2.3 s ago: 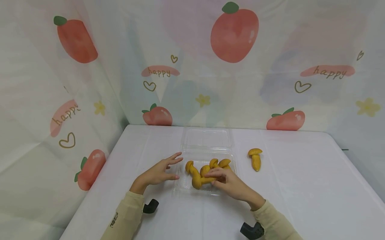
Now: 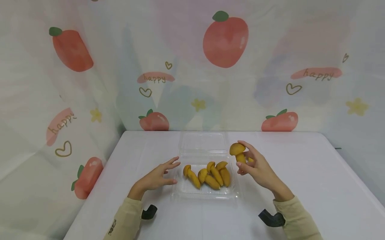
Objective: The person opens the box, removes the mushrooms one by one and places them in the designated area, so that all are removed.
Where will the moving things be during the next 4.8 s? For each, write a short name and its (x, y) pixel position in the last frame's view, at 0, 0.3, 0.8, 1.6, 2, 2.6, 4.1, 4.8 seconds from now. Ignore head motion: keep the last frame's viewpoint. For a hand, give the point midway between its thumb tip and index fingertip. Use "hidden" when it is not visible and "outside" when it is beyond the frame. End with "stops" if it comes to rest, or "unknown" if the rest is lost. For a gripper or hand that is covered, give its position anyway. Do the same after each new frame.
yellow mushroom with brown cap: (239, 154) (246, 153) (257, 152) (268, 154) (269, 157) (268, 160) stops
right hand: (243, 152) (249, 152) (262, 150) (273, 152) (276, 157) (274, 160) (275, 159) (273, 153)

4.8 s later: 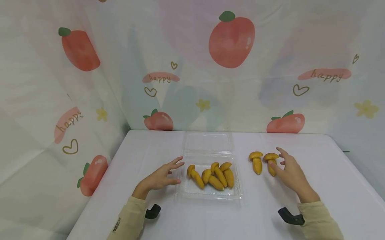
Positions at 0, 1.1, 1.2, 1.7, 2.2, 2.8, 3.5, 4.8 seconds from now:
slender yellow mushroom: (218, 173) (218, 173) (218, 173) (218, 173) (218, 173) (218, 173) (218, 173) (221, 165)
right hand: (278, 155) (250, 160) (248, 160) (236, 166) (229, 172) (226, 177) (225, 182) (231, 172)

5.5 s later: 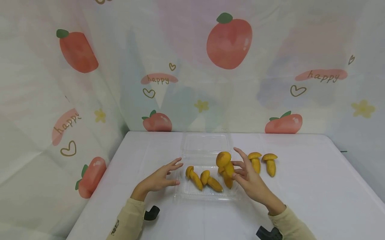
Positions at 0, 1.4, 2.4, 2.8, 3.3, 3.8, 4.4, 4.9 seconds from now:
slender yellow mushroom: (226, 164) (262, 152) (273, 155) (275, 156) (277, 156) (283, 157) (289, 162) (287, 164)
right hand: (239, 161) (270, 150) (281, 152) (283, 153) (286, 154) (291, 155) (298, 159) (297, 161)

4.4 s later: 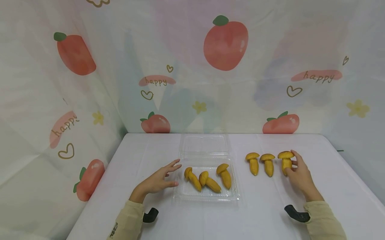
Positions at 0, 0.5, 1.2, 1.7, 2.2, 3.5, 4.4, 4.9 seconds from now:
right hand: (296, 159) (294, 161) (295, 161) (294, 161) (294, 162) (295, 161) (297, 156) (289, 151)

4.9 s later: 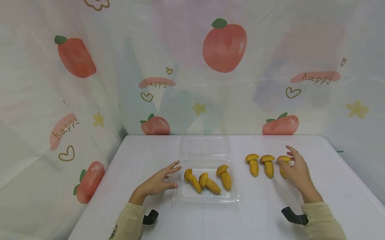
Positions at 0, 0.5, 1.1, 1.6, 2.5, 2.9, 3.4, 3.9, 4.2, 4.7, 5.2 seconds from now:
thick yellow mushroom with brown cap: (225, 177) (225, 177) (225, 177) (225, 177) (224, 179) (224, 180) (224, 179) (224, 176) (227, 169) (236, 162) (248, 159)
right hand: (289, 152) (269, 154) (247, 162) (236, 169) (229, 176) (229, 178) (229, 177) (230, 172) (233, 165) (242, 159) (254, 154)

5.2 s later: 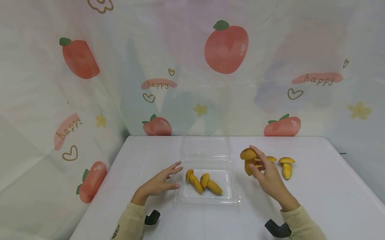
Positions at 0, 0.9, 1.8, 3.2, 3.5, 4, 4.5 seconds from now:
thick yellow mushroom with brown cap: (249, 160) (270, 157) (287, 156) (302, 161) (306, 162) (306, 167) (307, 169)
right hand: (255, 155) (276, 153) (293, 151) (310, 156) (314, 158) (316, 163) (316, 164)

